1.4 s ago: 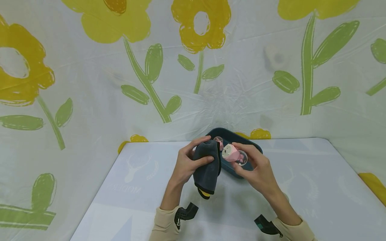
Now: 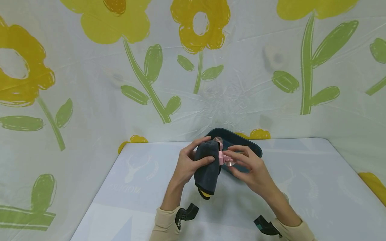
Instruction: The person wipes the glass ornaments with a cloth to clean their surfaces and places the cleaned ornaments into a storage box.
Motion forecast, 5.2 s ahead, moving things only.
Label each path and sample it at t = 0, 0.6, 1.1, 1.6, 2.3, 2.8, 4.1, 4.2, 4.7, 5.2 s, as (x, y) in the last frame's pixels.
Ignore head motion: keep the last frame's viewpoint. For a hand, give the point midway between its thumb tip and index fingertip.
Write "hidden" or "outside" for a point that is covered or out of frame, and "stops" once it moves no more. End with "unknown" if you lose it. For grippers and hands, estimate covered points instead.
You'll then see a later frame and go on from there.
left hand: (210, 149) (212, 151) (215, 152) (213, 152) (213, 152) (216, 154) (214, 152) (214, 153) (216, 154) (213, 152)

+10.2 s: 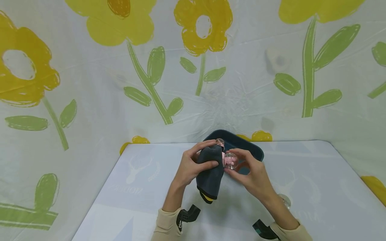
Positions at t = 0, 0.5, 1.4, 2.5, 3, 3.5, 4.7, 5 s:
snow globe with pink base: (229, 160) (230, 159) (235, 157) (233, 147) (234, 142) (232, 143) (231, 151) (231, 151)
right hand: (228, 162) (230, 160) (233, 154) (231, 142) (231, 137) (228, 140) (229, 148) (229, 148)

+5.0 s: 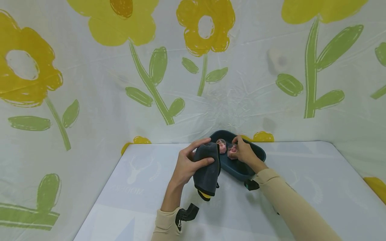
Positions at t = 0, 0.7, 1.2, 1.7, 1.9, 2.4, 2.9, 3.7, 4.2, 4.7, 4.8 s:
right hand: (231, 148) (231, 150) (231, 150) (230, 150) (232, 150) (236, 151) (237, 155) (250, 168) (261, 180) (269, 192) (270, 194)

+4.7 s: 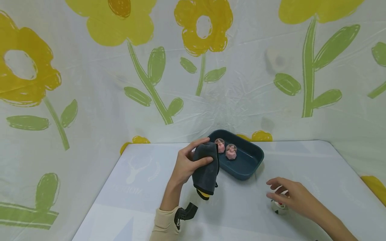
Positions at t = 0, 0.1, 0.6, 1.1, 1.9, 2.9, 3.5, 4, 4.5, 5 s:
snow globe with white base and red figure: (279, 206) (279, 206) (280, 203) (281, 203) (276, 197) (266, 174) (256, 166) (250, 160) (245, 157) (241, 154)
right hand: (267, 191) (268, 193) (270, 202) (274, 206) (272, 198) (261, 174) (254, 163) (249, 161) (244, 159) (243, 157)

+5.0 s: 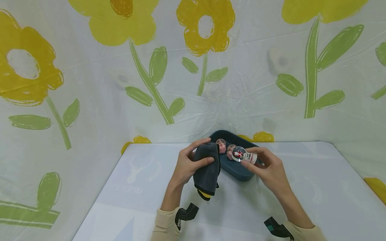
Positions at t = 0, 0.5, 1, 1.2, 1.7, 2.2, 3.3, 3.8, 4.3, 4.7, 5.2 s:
snow globe with white base and red figure: (244, 155) (239, 153) (234, 155) (230, 157) (228, 159) (227, 159) (227, 158) (231, 161) (230, 159) stops
left hand: (210, 151) (209, 151) (209, 150) (209, 150) (211, 151) (212, 151) (214, 151) (217, 154) (216, 153) (214, 151) (214, 151)
right hand: (245, 158) (243, 157) (240, 157) (237, 158) (232, 160) (230, 160) (229, 160) (233, 160) (232, 159) (230, 164) (230, 163)

